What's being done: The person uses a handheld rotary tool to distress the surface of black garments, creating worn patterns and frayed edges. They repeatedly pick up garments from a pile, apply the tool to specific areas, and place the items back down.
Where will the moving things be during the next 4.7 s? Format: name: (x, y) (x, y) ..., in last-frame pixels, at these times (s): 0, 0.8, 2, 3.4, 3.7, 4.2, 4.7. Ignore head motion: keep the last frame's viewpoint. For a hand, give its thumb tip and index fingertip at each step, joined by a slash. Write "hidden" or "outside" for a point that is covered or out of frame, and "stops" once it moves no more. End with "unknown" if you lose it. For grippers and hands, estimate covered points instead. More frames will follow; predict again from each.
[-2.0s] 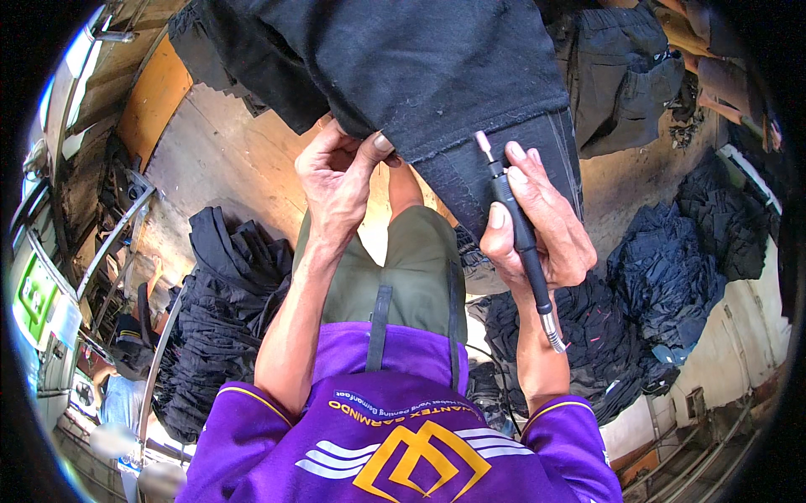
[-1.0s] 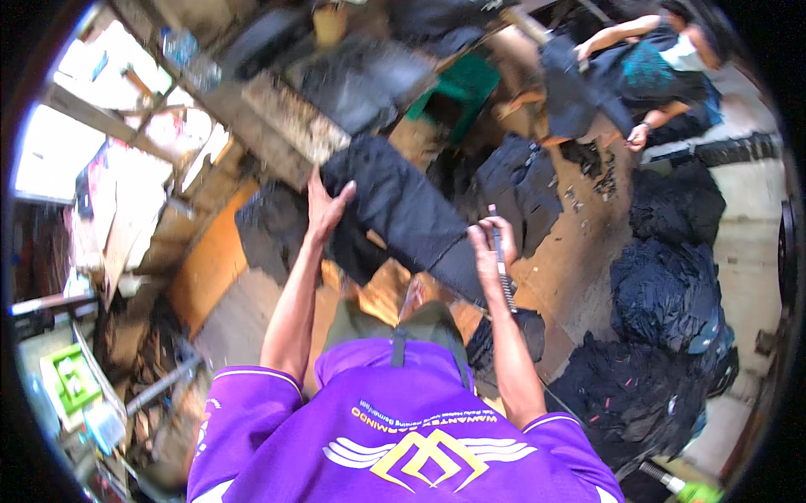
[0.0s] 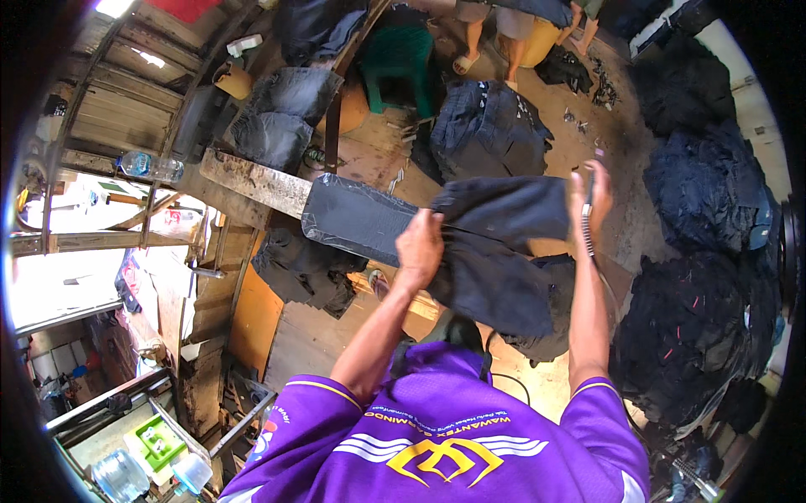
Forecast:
black rotary tool with flexible shaft: (588, 195) (402, 241) (351, 226) (350, 229) (353, 228) (361, 236) (362, 230)
black shorts: (497, 245) (363, 213) (340, 207) hidden (350, 216) stops
left hand: (434, 217)/(426, 220) (337, 222)/(341, 218) (327, 228)/(317, 204) unknown
right hand: (576, 178)/(586, 166) (376, 241)/(396, 213) (339, 225)/(330, 215) (344, 227)/(333, 217) (349, 227)/(339, 217) (358, 236)/(347, 223) (357, 230)/(347, 220)

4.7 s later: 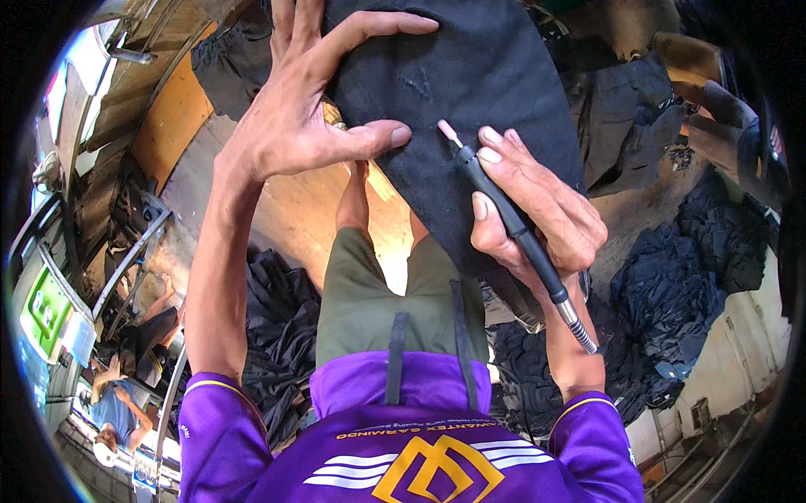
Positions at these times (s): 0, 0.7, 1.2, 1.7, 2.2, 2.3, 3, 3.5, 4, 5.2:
black rotary tool with flexible shaft: (509, 216) (548, 242) (573, 273) (524, 317) (525, 315) (527, 314) (539, 308) (532, 316) (539, 309) (545, 302)
black shorts: (463, 113) (463, 127) (469, 144) (473, 185) (472, 190) (474, 191) (479, 193) (480, 195) (463, 173) (470, 181)
left hand: (419, 138)/(417, 28) (368, 122)/(377, 19) (475, 246)/(450, 217) (465, 260)/(441, 231) (464, 260)/(442, 232) (464, 260)/(442, 231) (461, 260)/(437, 231) (461, 261)/(436, 237) (445, 222)/(433, 213) (442, 223)/(432, 208)
right hand: (486, 188)/(488, 153) (532, 221)/(541, 189) (561, 251)/(575, 222) (507, 302)/(515, 285) (510, 294)/(519, 278) (512, 293)/(521, 277) (526, 289)/(538, 271) (519, 298)/(531, 279) (527, 291)/(537, 272) (533, 285)/(545, 267)

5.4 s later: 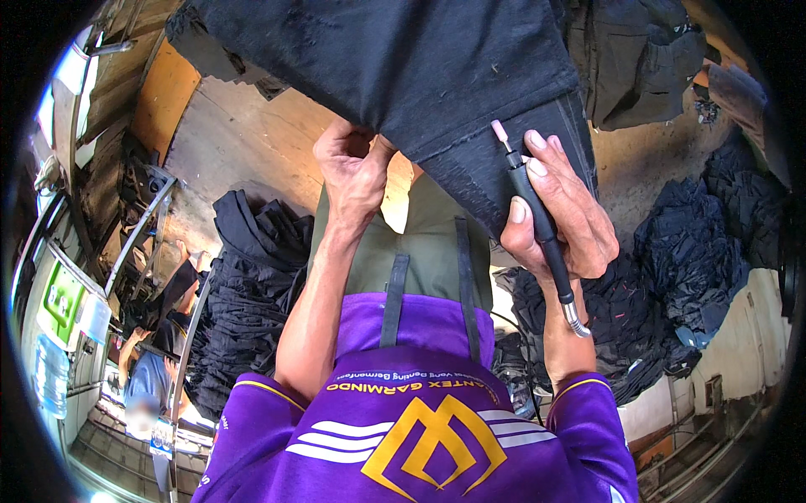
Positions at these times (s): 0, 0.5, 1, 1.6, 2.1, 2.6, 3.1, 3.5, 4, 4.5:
black rotary tool with flexible shaft: (535, 211) (548, 204) (556, 195) (565, 186) (650, 215) (590, 161) (566, 331) (512, 320) (435, 321) (470, 330)
black shorts: (409, 63) (406, 59) (399, 62) (386, 48) outside (444, 18) (575, 267) (417, 230) (148, 77) (232, 38)
right hand: (521, 189)/(530, 156) (539, 191)/(553, 147) (543, 177)/(562, 140) (554, 170)/(573, 133) (658, 154)/(660, 131) (612, 139)/(629, 133) (582, 320)/(592, 322) (520, 300)/(530, 297) (426, 298)/(442, 291) (484, 315)/(487, 311)

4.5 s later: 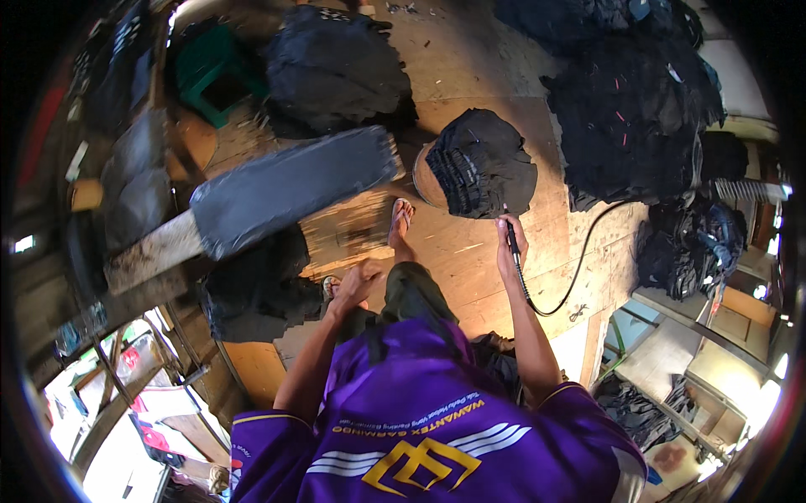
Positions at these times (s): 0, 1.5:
black rotary tool with flexible shaft: (513, 239) (282, 167)
black shorts: (485, 163) (334, 186)
left hand: (384, 277)/(378, 264) (257, 232)/(253, 217)
right hand: (499, 222)/(501, 218) (252, 173)/(263, 146)

